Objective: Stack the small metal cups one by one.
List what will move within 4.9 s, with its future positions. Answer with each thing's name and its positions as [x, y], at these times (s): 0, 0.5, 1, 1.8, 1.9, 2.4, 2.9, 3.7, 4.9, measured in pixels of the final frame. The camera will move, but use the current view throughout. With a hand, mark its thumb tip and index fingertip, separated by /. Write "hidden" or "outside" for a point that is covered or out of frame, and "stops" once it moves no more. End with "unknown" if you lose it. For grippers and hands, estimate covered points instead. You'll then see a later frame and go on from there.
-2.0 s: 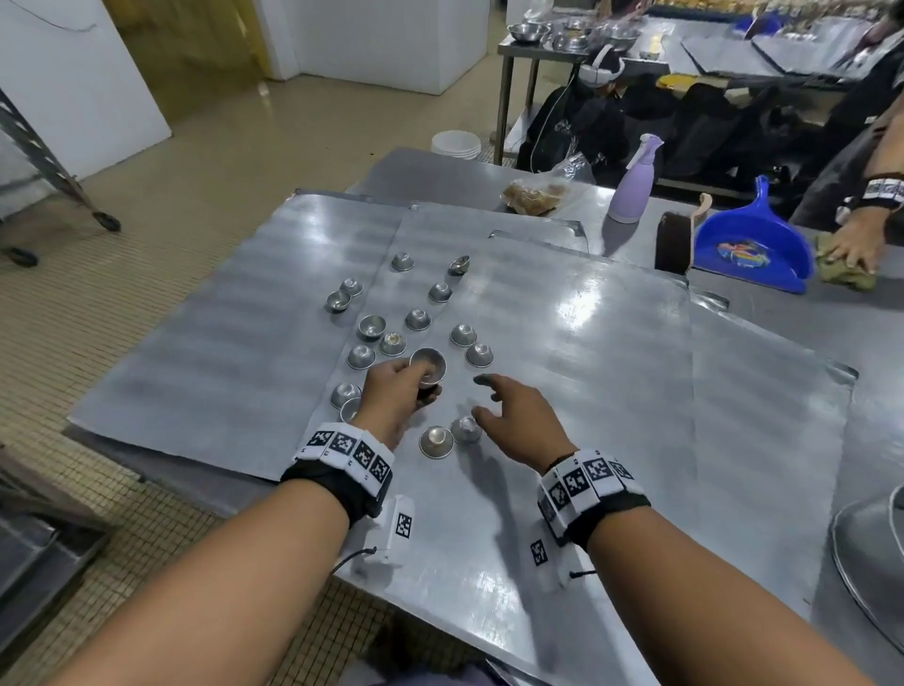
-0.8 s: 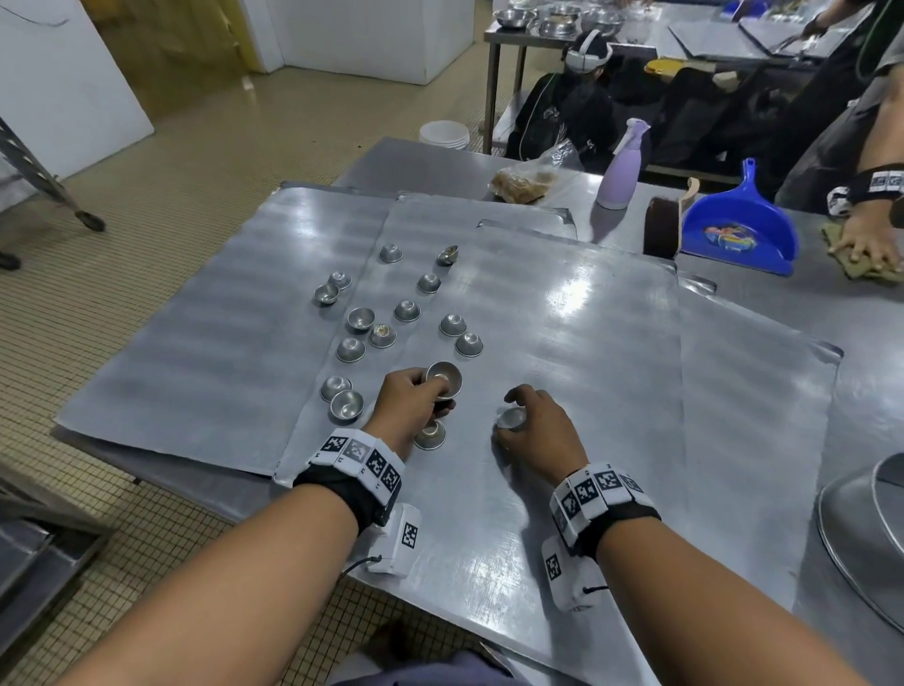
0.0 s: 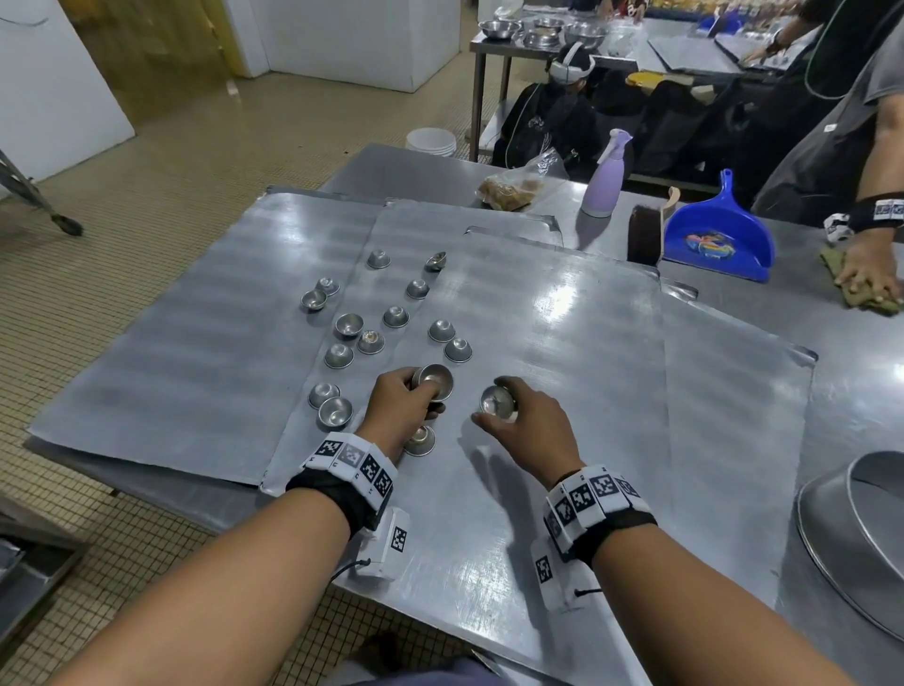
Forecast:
stack of small metal cups: [435, 382] [419, 381] [385, 386] [419, 392] [423, 393] [440, 390] [431, 368] [392, 360] [538, 407]
small metal cup: [497, 402] [426, 376] hidden hidden hidden hidden hidden hidden hidden
small metal cup: [420, 440] [420, 440] [425, 438] [487, 425] [488, 425] [507, 410] [443, 365] hidden hidden
small metal cup: [458, 349] [458, 349] [458, 349] [458, 349] [458, 349] [458, 349] [458, 349] [456, 354] [585, 431]
left hand: [430, 387]/[439, 391] [414, 355]/[426, 370] [382, 388]/[388, 386] [420, 397]/[424, 394] [423, 397]/[427, 395] [438, 395]/[442, 394] [421, 349]/[437, 363] [385, 360]/[387, 367] [537, 411]/[541, 410]
right hand: [475, 414]/[495, 384] [403, 399]/[427, 353] [418, 444]/[423, 428] [477, 432]/[486, 404] [474, 436]/[485, 404] [486, 430]/[498, 398] [416, 382]/[436, 343] [446, 362]/[451, 343] [574, 442]/[601, 406]

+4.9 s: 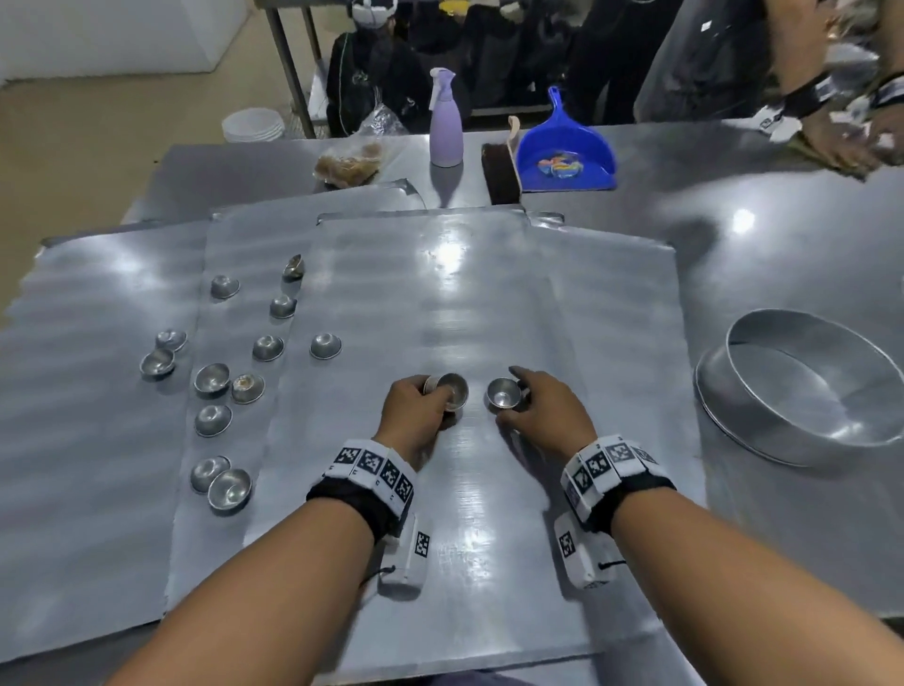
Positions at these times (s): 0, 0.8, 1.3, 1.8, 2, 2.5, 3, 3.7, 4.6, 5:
stack of small metal cups: [451, 392] [454, 366] stops
small metal cup: [504, 395] [512, 397] [505, 402] [499, 404] [487, 403] [412, 403] hidden hidden hidden hidden
small metal cup: [326, 345] [326, 345] [340, 357] [355, 371] [361, 377] [365, 421] [209, 482] [147, 493] [137, 468] [127, 473]
small metal cup: [230, 489] [230, 489] [230, 489] [230, 489] [230, 489] [230, 489] [230, 488] [231, 486] [141, 455] hidden
left hand: [450, 397]/[454, 394] [455, 356]/[452, 366] [335, 356]/[340, 343] [372, 344]/[372, 345] [371, 378]/[373, 371] [361, 422]/[376, 418] [210, 498]/[223, 480] [144, 503]/[155, 498] [120, 453]/[139, 456] [114, 485]/[131, 476]
right hand: [497, 413]/[510, 365] [493, 411]/[512, 379] [486, 416]/[504, 386] [480, 417]/[498, 386] [468, 419]/[485, 388] [401, 433]/[406, 385] [271, 495]/[273, 437] [209, 509]/[231, 486] [123, 498]/[143, 434] [197, 497]/[200, 468]

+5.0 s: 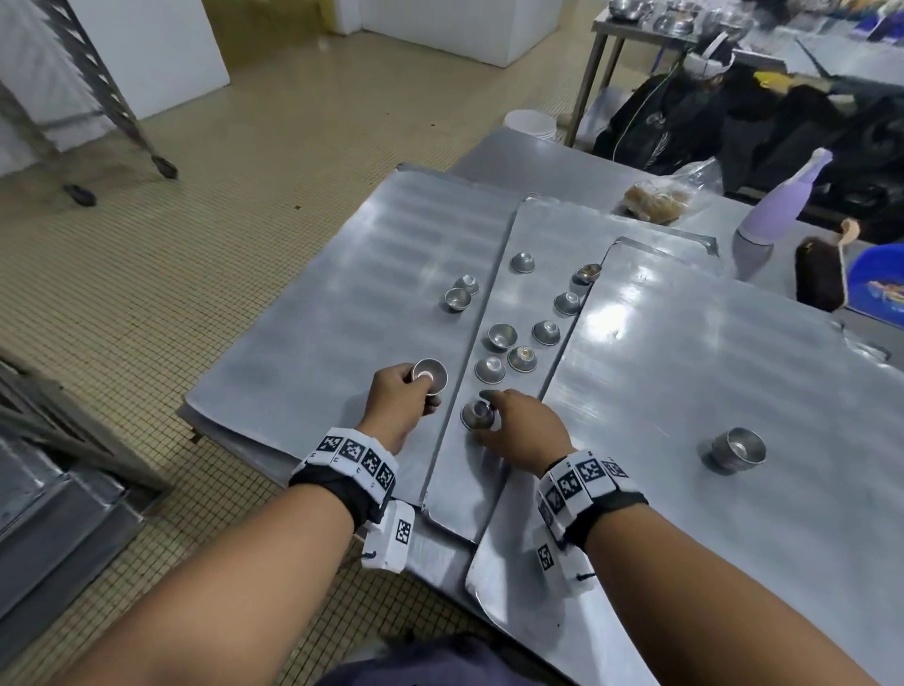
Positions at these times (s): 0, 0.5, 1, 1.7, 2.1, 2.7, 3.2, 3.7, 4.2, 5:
small metal cup: [428, 376] [438, 383] [415, 385] [411, 394] [421, 394] [439, 382] [425, 374] [425, 377] [428, 381] [421, 387]
small metal cup: [477, 413] [483, 416] [478, 421] [486, 427] [492, 413] [453, 379] hidden hidden hidden hidden
small metal cup: [490, 369] [490, 369] [490, 369] [490, 369] [490, 369] [490, 369] [490, 369] [486, 381] [491, 392] [487, 398]
left hand: [423, 382]/[434, 381] [430, 387]/[444, 390] [408, 389]/[421, 390] [405, 394]/[417, 397] [413, 395]/[426, 396] [433, 360]/[449, 376] [423, 377]/[432, 379] [422, 379]/[431, 378] [426, 381]/[435, 380] [419, 391]/[429, 390]
right hand: [477, 429]/[480, 405] [483, 432]/[483, 405] [467, 436]/[484, 400] [471, 445]/[488, 427] [470, 429]/[489, 394] [432, 403]/[455, 356] [496, 377]/[500, 352] [485, 378]/[490, 377] [484, 395]/[487, 382] [483, 407]/[488, 393]

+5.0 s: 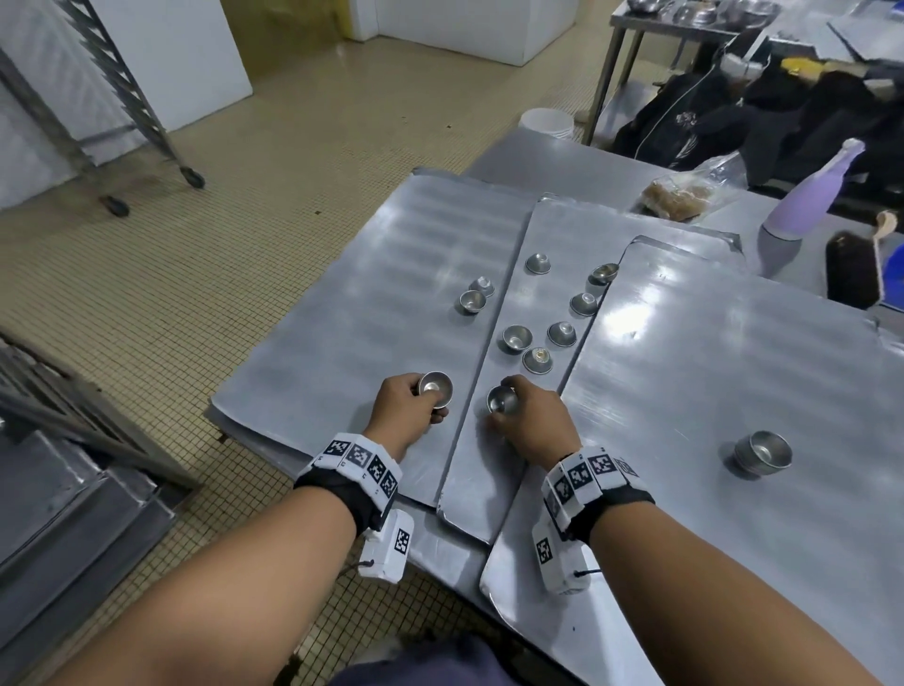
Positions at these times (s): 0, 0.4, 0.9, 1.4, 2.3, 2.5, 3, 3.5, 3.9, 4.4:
small metal cup: [435, 389] [466, 377] [463, 340] [473, 344] [472, 352] [469, 353] [473, 337] [451, 330] [460, 339] [473, 329]
small metal cup: [501, 400] [479, 373] hidden hidden hidden hidden hidden hidden hidden hidden
small metal cup: [537, 359] [537, 359] [540, 360] [537, 369] [528, 382] [527, 381] [494, 344] hidden hidden hidden
left hand: [434, 393]/[443, 392] [459, 362]/[474, 372] [458, 342]/[468, 345] [468, 343]/[476, 348] [467, 354]/[476, 359] [464, 353]/[474, 357] [473, 320]/[482, 337] [449, 332]/[454, 336] [454, 341]/[461, 346] [470, 331]/[476, 337]
right hand: [497, 409]/[502, 395] [463, 390]/[479, 353] [534, 358]/[546, 355] [530, 367]/[545, 360] [513, 382]/[528, 358] [513, 379]/[520, 365] [467, 343]/[488, 326] [503, 338]/[521, 328] [506, 349]/[517, 341] [499, 346]/[518, 332]

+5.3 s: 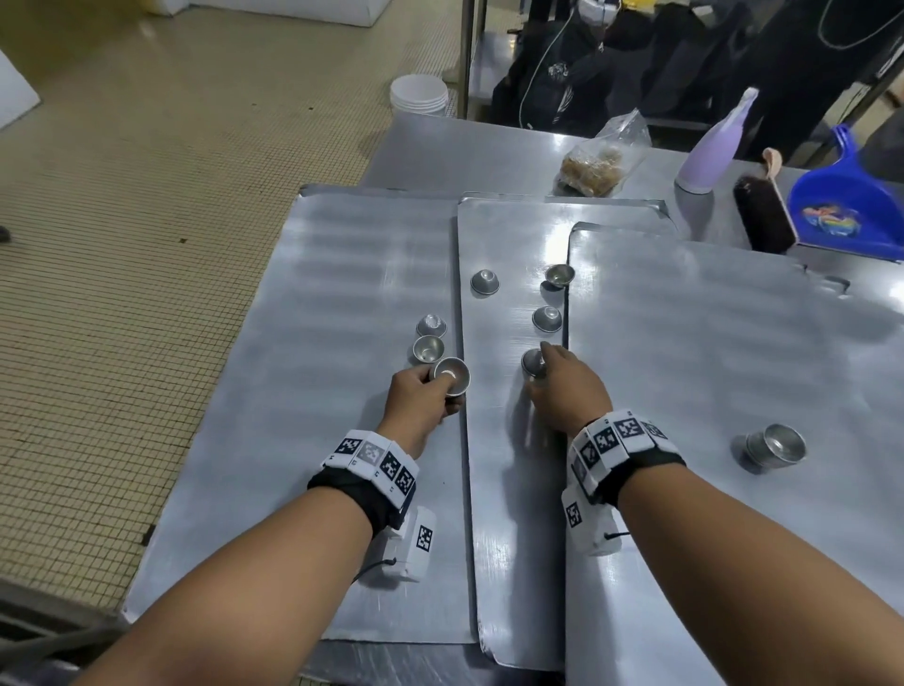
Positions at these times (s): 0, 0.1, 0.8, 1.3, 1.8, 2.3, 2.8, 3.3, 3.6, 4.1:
small metal cup: [451, 376] [450, 377] [462, 388] [459, 401] [519, 389] [560, 405] [581, 409] [564, 402] [466, 387] [352, 391]
small metal cup: [534, 362] [532, 362] [517, 401] [520, 417] [618, 395] [779, 428] [780, 444] hidden hidden hidden
left hand: [446, 381]/[456, 380] [448, 382]/[457, 380] [458, 393]/[467, 392] [455, 409]/[462, 411] [515, 394]/[524, 395] [559, 405]/[567, 403] [578, 411]/[586, 412] [559, 405]/[569, 406] [464, 391]/[472, 396] [344, 396]/[354, 398]
right hand: [537, 381]/[539, 365] [536, 383]/[535, 370] [517, 413]/[519, 392] [517, 432]/[523, 398] [599, 409]/[616, 389] [761, 435]/[785, 428] [758, 450]/[785, 436] [722, 413]/[773, 390] [551, 369]/[563, 361] [425, 367]/[422, 339]

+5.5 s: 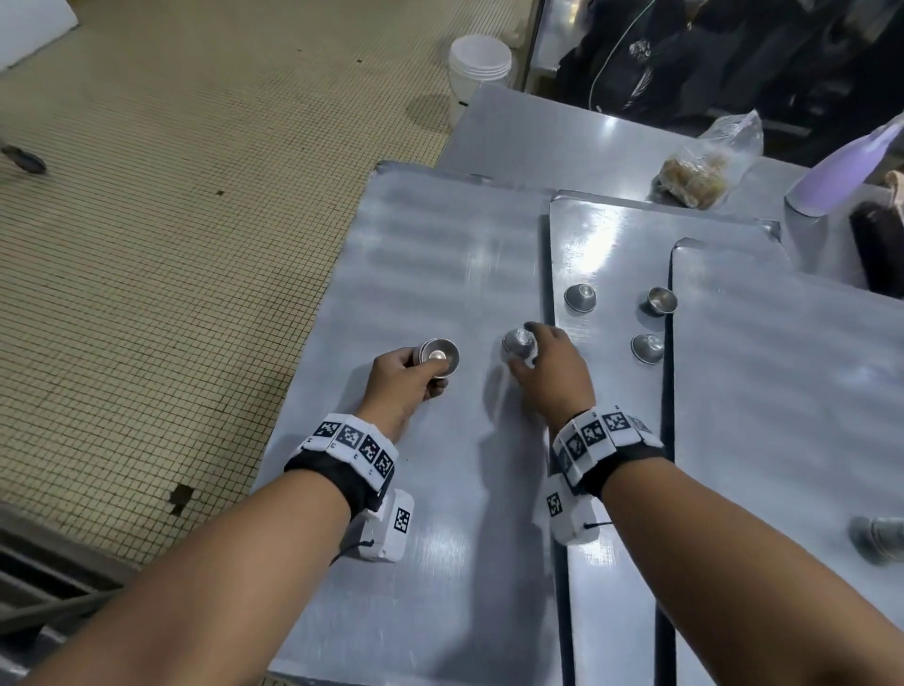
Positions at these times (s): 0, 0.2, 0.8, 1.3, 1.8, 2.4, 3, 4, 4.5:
small metal cup: [436, 358] [436, 363] [437, 386] [432, 412] [488, 392] [557, 354] [547, 357] [536, 374] [570, 350]
small metal cup: [518, 344] [516, 340] [509, 376] [507, 412] [528, 392] hidden hidden hidden hidden
small metal cup: [647, 347] [647, 347] [647, 347] [647, 347] [647, 347] [647, 347] [618, 353] [604, 410] [610, 355]
left hand: [446, 365]/[443, 363] [436, 367]/[442, 365] [435, 391]/[444, 390] [427, 415]/[438, 418] [492, 391]/[495, 398] [560, 357]/[562, 362] [549, 363]/[554, 360] [532, 378]/[540, 380] [571, 343]/[577, 355]
right hand: [512, 355]/[523, 328] [517, 343]/[519, 330] [502, 383]/[506, 360] [503, 425]/[508, 404] [505, 414]/[533, 376] [615, 369]/[631, 347] [621, 364]/[631, 354] [591, 425]/[604, 405] [586, 367]/[614, 335]

